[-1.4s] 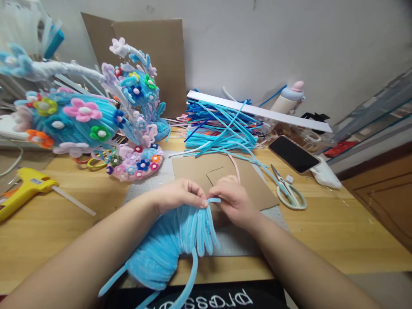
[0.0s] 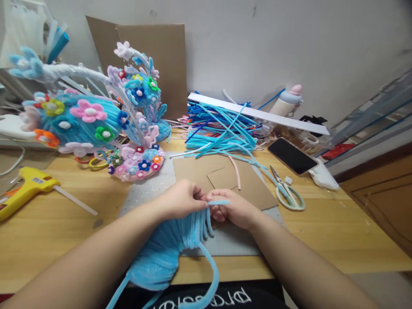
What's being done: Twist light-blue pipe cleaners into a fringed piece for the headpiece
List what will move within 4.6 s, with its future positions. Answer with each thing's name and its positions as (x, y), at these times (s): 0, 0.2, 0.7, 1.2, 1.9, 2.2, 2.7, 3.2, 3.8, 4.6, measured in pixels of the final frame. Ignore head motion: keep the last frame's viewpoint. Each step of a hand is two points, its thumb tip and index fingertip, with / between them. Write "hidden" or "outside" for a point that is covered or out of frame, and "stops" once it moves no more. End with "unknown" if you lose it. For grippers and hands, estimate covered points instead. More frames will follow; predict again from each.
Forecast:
light-blue fringed pipe-cleaner piece: (168, 241) (163, 247) (164, 247) (177, 227) (193, 210) (213, 221) (220, 222) (216, 220) stops
left hand: (207, 206)/(206, 208) (208, 212)/(207, 214) (212, 215)/(208, 216) (209, 188)/(204, 190) (187, 168)/(184, 164) (191, 185)/(194, 174) (206, 193)/(203, 183) (197, 187)/(199, 181) (196, 185)/(197, 179) (200, 179)/(196, 173)
right hand: (207, 197)/(210, 205) (208, 207)/(211, 213) (212, 214)/(215, 214) (211, 194)/(207, 194) (223, 186)/(215, 184) (235, 169)/(235, 164) (222, 169)/(215, 176) (212, 166)/(210, 172) (207, 185)/(208, 189) (203, 178)/(202, 180)

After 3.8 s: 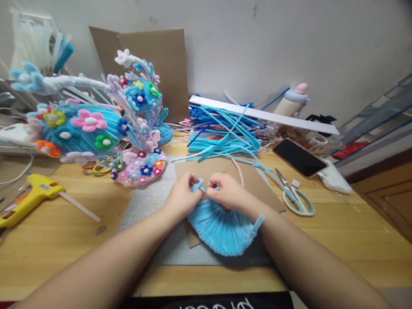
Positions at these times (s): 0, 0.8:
right hand: (210, 191)/(211, 195) (205, 183)/(204, 185)

